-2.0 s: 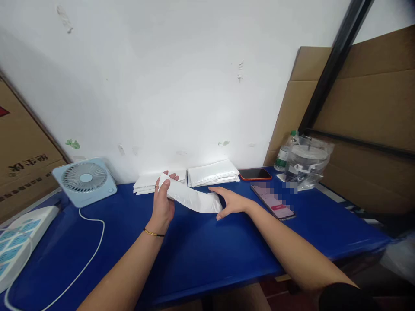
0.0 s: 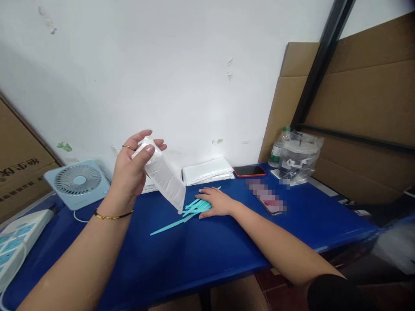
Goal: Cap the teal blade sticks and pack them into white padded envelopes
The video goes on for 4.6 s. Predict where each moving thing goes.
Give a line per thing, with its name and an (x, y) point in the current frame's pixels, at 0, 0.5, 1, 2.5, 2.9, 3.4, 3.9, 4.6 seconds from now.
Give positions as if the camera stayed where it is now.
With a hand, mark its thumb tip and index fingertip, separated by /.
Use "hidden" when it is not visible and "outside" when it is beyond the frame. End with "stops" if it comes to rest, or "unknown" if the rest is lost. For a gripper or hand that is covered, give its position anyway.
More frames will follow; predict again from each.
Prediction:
white padded envelope: (162, 175) (174, 181) (151, 199) (140, 209) stops
left hand: (148, 143)/(145, 132) (152, 172)/(145, 160) (132, 201)/(124, 194) (196, 198)/(194, 196) (198, 199)/(196, 203) (195, 196)/(194, 197) (204, 205)/(201, 207) (199, 208)/(195, 209)
right hand: (202, 221)/(195, 197) (203, 189)/(201, 183) (216, 191)/(213, 182) (214, 193)/(215, 193) (217, 212)/(217, 208) (217, 195)/(219, 193) (214, 204)/(215, 201) (207, 207)/(207, 203)

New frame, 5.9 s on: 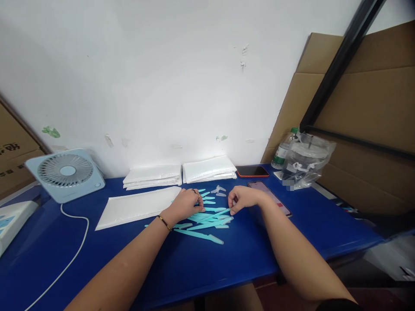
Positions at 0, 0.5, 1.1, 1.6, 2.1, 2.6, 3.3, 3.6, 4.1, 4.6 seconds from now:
left hand: (205, 210)/(201, 209) (199, 198)/(195, 199) (204, 205)/(200, 206) (199, 204)/(196, 202) (195, 201)/(193, 203) (201, 214)/(198, 216) (207, 218)/(200, 216) (201, 206)/(196, 208) (203, 217)/(199, 218) (180, 220)/(181, 210)
right hand: (233, 216)/(232, 211) (216, 197)/(216, 195) (223, 206)/(224, 203) (222, 197)/(223, 196) (223, 202)/(224, 202) (224, 210)/(224, 208) (227, 220)/(224, 215) (223, 203)/(224, 202) (222, 218)/(222, 213) (220, 193)/(221, 190)

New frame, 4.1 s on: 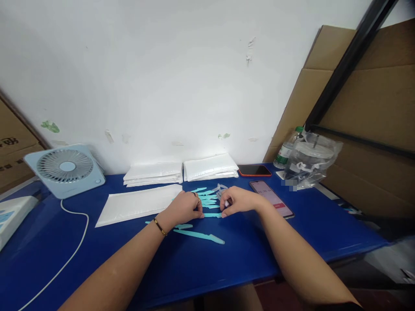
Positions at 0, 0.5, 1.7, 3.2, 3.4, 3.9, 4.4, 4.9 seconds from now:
teal blade stick: (180, 226) (180, 226) (196, 199) hidden hidden hidden hidden hidden
teal blade stick: (200, 235) (200, 235) (200, 235) (192, 189) (193, 190) (196, 194) (198, 193) (202, 211)
clear plastic blade cap: hidden hidden hidden (217, 189) (215, 186) (210, 191) (212, 191) (212, 210)
left hand: (204, 216)/(200, 217) (181, 218)/(182, 208) (197, 201)/(197, 199) (192, 191)/(190, 196) (192, 191)/(190, 197) (195, 195)/(193, 201) (195, 195)/(193, 201) (204, 212)/(199, 213)
right hand: (224, 217)/(223, 212) (222, 192)/(222, 188) (219, 190)/(219, 187) (217, 186)/(214, 185) (218, 188)/(214, 185) (212, 189)/(211, 192) (213, 188)/(213, 191) (215, 212)/(217, 212)

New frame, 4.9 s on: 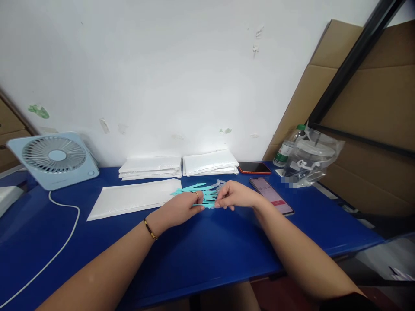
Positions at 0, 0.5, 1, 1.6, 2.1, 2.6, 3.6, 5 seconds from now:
bunch of teal blade sticks: (204, 194) (204, 195) (201, 199) (207, 205) (202, 203) stops
teal blade stick: (202, 205) (204, 220) stops
clear plastic blade cap: (212, 205) (222, 222) stops
left hand: (204, 206)/(199, 208) (212, 213)/(209, 191) (221, 231)/(211, 200) (205, 202)/(201, 188) (197, 186)/(195, 187) (200, 188)/(199, 186) (196, 186)/(196, 191) (195, 187)/(194, 188)
right hand: (216, 207)/(218, 207) (221, 194)/(222, 196) (219, 185)/(216, 183) (223, 182)/(223, 182) (216, 184)/(216, 184) (217, 184)/(218, 185) (211, 187)/(210, 188) (214, 187)/(212, 188)

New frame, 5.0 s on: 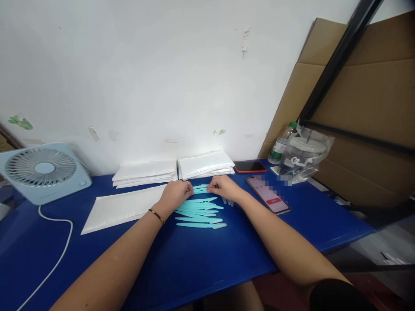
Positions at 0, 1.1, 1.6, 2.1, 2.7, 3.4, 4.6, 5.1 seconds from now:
left hand: (192, 192)/(191, 193) (189, 199)/(191, 201) (188, 199)/(191, 201) (187, 196)/(189, 199) (201, 208)/(198, 206) (195, 197)/(192, 199) (196, 191)/(193, 193) (197, 191)/(193, 192)
right hand: (211, 190)/(209, 191) (224, 191)/(218, 192) (224, 189)/(217, 191) (219, 193)/(218, 194) (235, 193)/(231, 192) (218, 195)/(217, 194) (217, 182)/(219, 182) (218, 183)/(219, 182)

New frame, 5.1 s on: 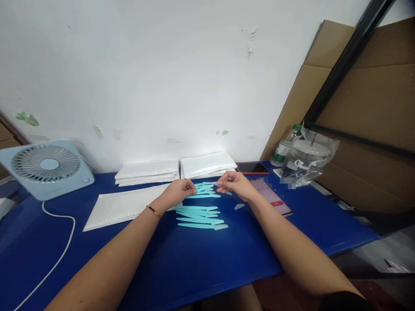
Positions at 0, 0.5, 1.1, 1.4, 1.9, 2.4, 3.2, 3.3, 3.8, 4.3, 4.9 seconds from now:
left hand: (198, 191)/(194, 193) (200, 198)/(198, 197) (199, 203)/(198, 203) (196, 202)/(197, 203) (204, 204)/(203, 201) (201, 207)/(199, 208) (201, 201)/(200, 199) (202, 202)/(201, 197) (196, 204)/(195, 207) (195, 204)/(196, 207) (202, 218)/(201, 215)
right hand: (219, 183)/(221, 183) (229, 190)/(221, 192) (221, 201)/(220, 200) (221, 201)/(221, 200) (225, 195)/(224, 194) (227, 209)/(225, 206) (219, 194)/(216, 195) (226, 184)/(221, 184) (224, 191)/(223, 194) (218, 201)/(216, 204) (231, 184)/(228, 184)

